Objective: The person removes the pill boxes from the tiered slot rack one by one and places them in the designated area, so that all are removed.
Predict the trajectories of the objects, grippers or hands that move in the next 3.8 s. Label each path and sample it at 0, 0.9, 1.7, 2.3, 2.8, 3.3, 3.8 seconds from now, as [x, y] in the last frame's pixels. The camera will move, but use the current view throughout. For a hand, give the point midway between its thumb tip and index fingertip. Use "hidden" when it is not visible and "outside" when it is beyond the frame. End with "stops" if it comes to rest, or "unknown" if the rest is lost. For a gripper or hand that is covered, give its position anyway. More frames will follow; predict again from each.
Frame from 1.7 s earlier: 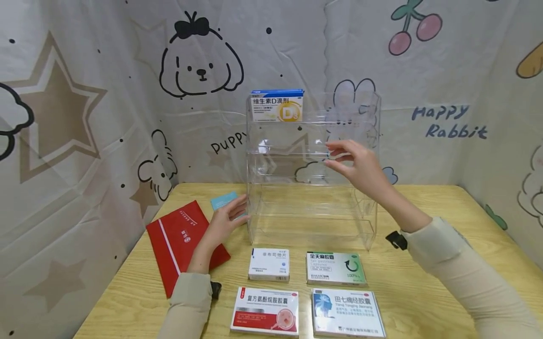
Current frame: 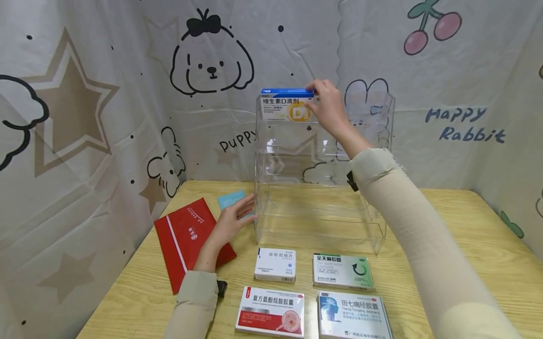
blue and white vitamin D box: [287, 105] [306, 89] [352, 115] [385, 167] [406, 214] [420, 256] [424, 274]
right hand: [304, 98] [328, 87] [375, 114] [411, 168] [430, 211] [440, 244] [440, 259]

